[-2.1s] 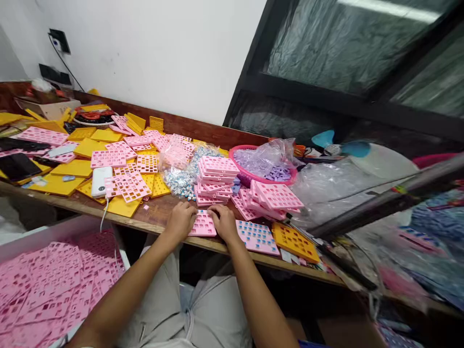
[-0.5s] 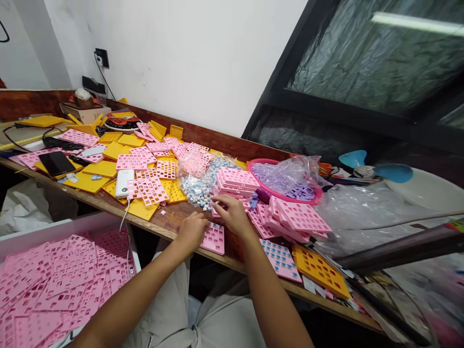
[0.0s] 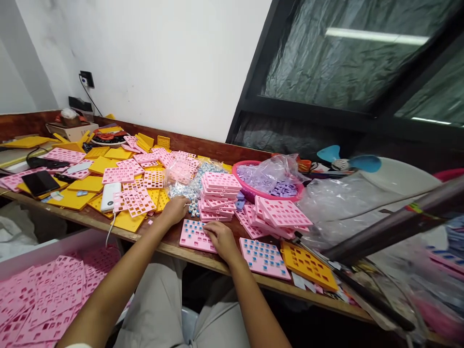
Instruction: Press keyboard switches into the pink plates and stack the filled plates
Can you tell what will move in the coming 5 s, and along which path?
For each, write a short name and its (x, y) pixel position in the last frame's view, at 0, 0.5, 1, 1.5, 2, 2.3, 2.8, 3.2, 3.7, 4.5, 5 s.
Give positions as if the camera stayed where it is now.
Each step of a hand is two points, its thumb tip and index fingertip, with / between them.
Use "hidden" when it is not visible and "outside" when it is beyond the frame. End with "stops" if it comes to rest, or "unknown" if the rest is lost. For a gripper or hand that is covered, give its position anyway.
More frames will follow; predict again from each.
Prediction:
left hand: (187, 206)/(191, 205) (187, 210)/(188, 208) (187, 228)/(188, 224) (179, 222)/(187, 220) (192, 230)/(196, 223) (198, 233)/(201, 236) (198, 232)/(201, 232) (200, 232)/(202, 231) (198, 231)/(201, 232) (185, 231)/(189, 227) (182, 208)/(184, 207)
right hand: (206, 230)/(201, 230) (206, 230)/(202, 230) (201, 224)/(198, 222) (191, 215)/(190, 211) (212, 232)/(208, 227) (212, 233)/(207, 229) (209, 232)/(208, 231) (211, 228)/(210, 230) (210, 229)/(208, 231) (186, 215)/(186, 213) (219, 227)/(216, 223)

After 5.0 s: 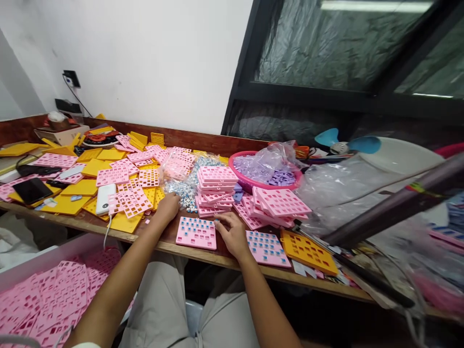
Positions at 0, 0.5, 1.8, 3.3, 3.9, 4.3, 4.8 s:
left hand: (180, 203)/(181, 202) (178, 204)/(180, 204) (181, 225)/(186, 217) (179, 238)/(184, 237) (183, 240)/(184, 242) (184, 239)/(187, 232) (184, 182)/(182, 181)
right hand: (217, 220)/(213, 216) (214, 226)/(211, 227) (185, 209)/(183, 209) (195, 240)/(196, 231) (197, 239)/(197, 230) (199, 239)/(198, 230) (202, 237)/(201, 231)

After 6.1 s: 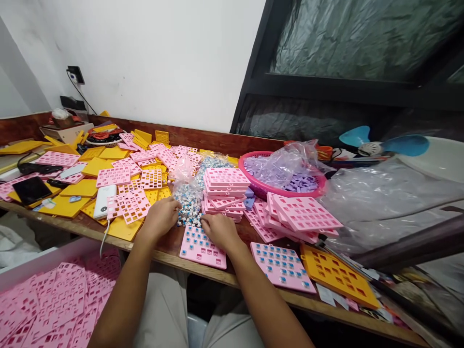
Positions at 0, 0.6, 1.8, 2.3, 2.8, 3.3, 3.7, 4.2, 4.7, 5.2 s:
left hand: (176, 210)/(181, 209) (173, 222)/(177, 219) (200, 259)/(211, 256) (202, 254)/(211, 254) (200, 251)/(207, 253) (201, 253)/(204, 253) (193, 252)/(199, 244) (175, 222)/(177, 223) (198, 254)/(204, 257) (198, 266)/(201, 267)
right hand: (204, 221)/(203, 223) (195, 221)/(196, 221) (214, 248)/(209, 247) (214, 258)/(208, 249) (212, 235)/(207, 232) (178, 226)/(179, 223) (214, 228)/(215, 225) (222, 254)/(218, 251) (222, 251)/(222, 254) (215, 268)/(217, 252)

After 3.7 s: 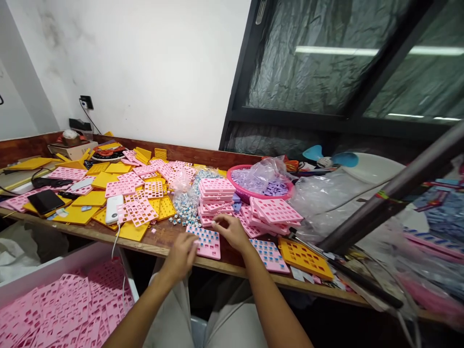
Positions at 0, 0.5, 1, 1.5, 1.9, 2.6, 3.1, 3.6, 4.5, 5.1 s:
pink keypad plate with blue switches: (203, 242) (202, 241) (204, 241) (201, 241) (200, 244) (200, 242) (204, 241) (202, 241) (196, 237) (195, 233)
left hand: (196, 241)/(200, 236) (178, 222)/(180, 223) (199, 246)/(204, 248) (199, 255)/(202, 256) (178, 227)/(182, 224) (173, 220)/(174, 221) (199, 239)/(202, 239) (208, 244)/(214, 248) (197, 240)/(205, 237) (199, 237)/(205, 236)
right hand: (211, 222)/(212, 221) (218, 244)/(215, 242) (218, 243)/(218, 245) (213, 254)/(214, 243) (209, 241)/(208, 234) (194, 223)/(193, 220) (215, 253)/(212, 249) (217, 256)/(211, 252) (176, 221)/(178, 216) (188, 215)/(189, 210)

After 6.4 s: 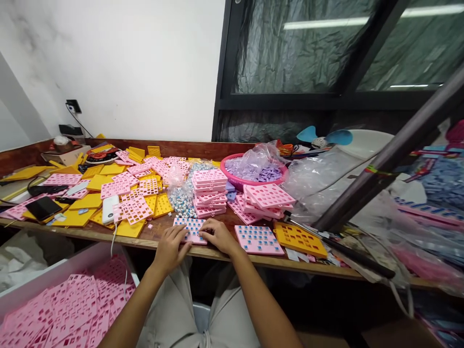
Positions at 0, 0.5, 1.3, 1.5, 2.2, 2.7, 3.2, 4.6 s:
pink keypad plate with blue switches: (190, 231) (189, 229) (189, 231) (190, 231) (191, 230) (226, 231) (262, 235) (262, 232)
empty pink keypad plate: (210, 177) (210, 177) (210, 177) (210, 177) (210, 177) (210, 177) (210, 177) (201, 229)
left hand: (190, 241)/(192, 230) (191, 251)/(189, 229) (197, 247)/(191, 223) (198, 244)/(193, 221) (186, 239)/(187, 213) (219, 244)/(217, 215) (248, 226)/(243, 206) (202, 239)/(200, 222)
right hand: (200, 232)/(199, 233) (197, 233)/(197, 234) (197, 232)/(197, 235) (196, 233)/(198, 235) (245, 238)/(243, 230) (279, 246)/(277, 236) (267, 248)/(270, 233) (257, 244)/(261, 237)

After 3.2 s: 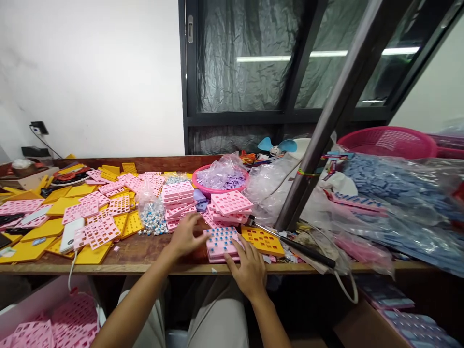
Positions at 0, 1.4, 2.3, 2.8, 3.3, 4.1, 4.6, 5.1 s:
empty pink keypad plate: (178, 189) (168, 243) (160, 246) stops
left hand: (208, 234)/(204, 215) (167, 254)/(166, 236) (149, 232)/(156, 232) (149, 230)/(150, 230) (149, 230)/(151, 229) (150, 235)/(156, 232) stops
right hand: (228, 253)/(230, 238) (218, 250)/(221, 243) (164, 227)/(167, 229) (164, 228)/(168, 228) (158, 229)/(159, 227) (158, 236)/(153, 233) (157, 236)/(157, 235) (159, 233)/(157, 234)

